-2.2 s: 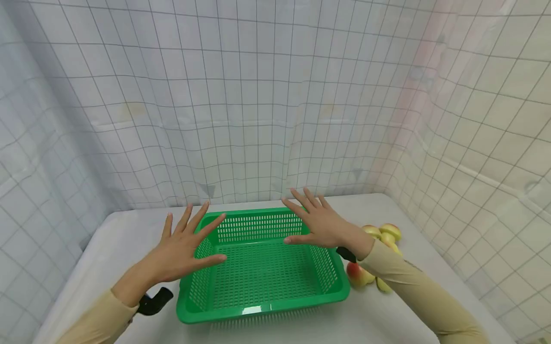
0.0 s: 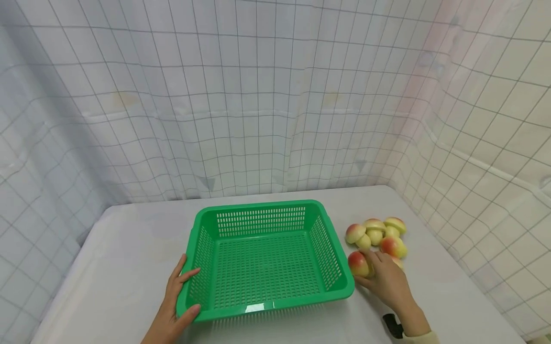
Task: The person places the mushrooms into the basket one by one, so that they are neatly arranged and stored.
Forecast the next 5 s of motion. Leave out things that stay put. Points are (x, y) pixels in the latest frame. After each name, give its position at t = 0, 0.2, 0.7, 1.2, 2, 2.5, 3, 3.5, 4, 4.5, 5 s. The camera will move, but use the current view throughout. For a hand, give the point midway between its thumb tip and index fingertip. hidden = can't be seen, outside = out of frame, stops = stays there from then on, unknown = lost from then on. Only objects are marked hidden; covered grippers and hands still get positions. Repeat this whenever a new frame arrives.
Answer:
yellow toy mushroom with red-tinted cap: (360, 264) (361, 263) (365, 258) (372, 248) (333, 222) (298, 213) (264, 220) (242, 226) (235, 234) (230, 243) (228, 243)
right hand: (347, 264) (348, 263) (352, 257) (363, 247) (326, 220) (289, 212) (254, 219) (232, 224) (224, 232) (219, 238) (218, 238)

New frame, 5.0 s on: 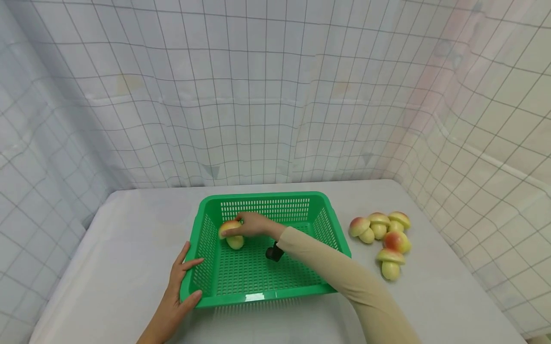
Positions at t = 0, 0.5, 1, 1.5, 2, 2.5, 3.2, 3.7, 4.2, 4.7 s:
right hand: (222, 228) (224, 229) (223, 230) (231, 230) (257, 224) (326, 209) (374, 236) (375, 248) (373, 256) (377, 252)

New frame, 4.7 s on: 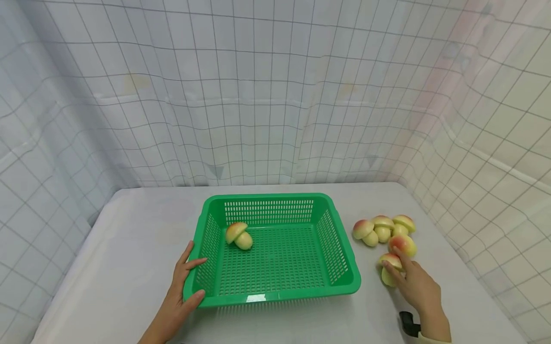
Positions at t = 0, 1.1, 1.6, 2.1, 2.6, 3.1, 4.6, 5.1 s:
yellow toy mushroom with red-tinted cap: (390, 268) (390, 266) (389, 265) (386, 260) (384, 252) (373, 239) (318, 225) (306, 225)
right hand: (381, 255) (381, 257) (379, 258) (376, 255) (375, 246) (364, 236) (306, 224) (294, 224)

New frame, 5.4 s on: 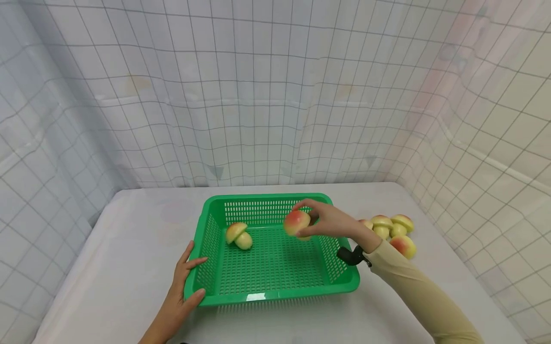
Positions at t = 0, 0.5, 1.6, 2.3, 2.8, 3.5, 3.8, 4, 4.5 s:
yellow toy mushroom with red-tinted cap: (298, 225) (294, 225) (280, 227) (275, 232) stops
right hand: (286, 224) (281, 224) (267, 226) (261, 231) (259, 233) (258, 230) stops

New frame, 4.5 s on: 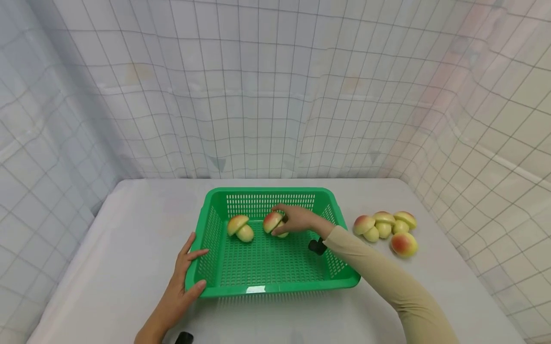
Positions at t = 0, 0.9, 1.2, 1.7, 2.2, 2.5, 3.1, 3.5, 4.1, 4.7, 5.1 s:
right hand: (263, 221) (299, 207) (335, 204) (378, 220) (384, 235) (390, 235) (397, 237) (392, 240) (391, 242) (385, 245) (386, 245)

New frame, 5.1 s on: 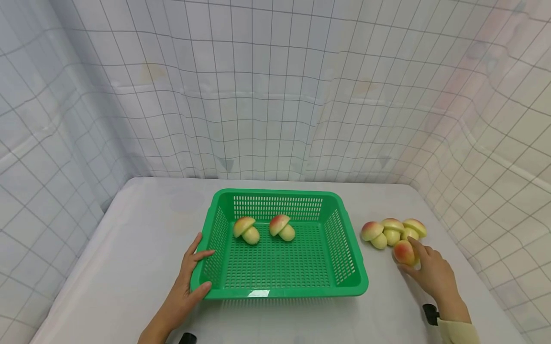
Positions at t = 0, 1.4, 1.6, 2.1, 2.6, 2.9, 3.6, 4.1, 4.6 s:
yellow toy mushroom with red-tinted cap: (405, 253) (408, 244) (405, 240) (391, 232) (372, 225) (360, 222) (344, 219) (331, 215) (324, 212)
right hand: (395, 253) (398, 242) (396, 240) (380, 231) (361, 224) (348, 221) (332, 219) (319, 215) (311, 212)

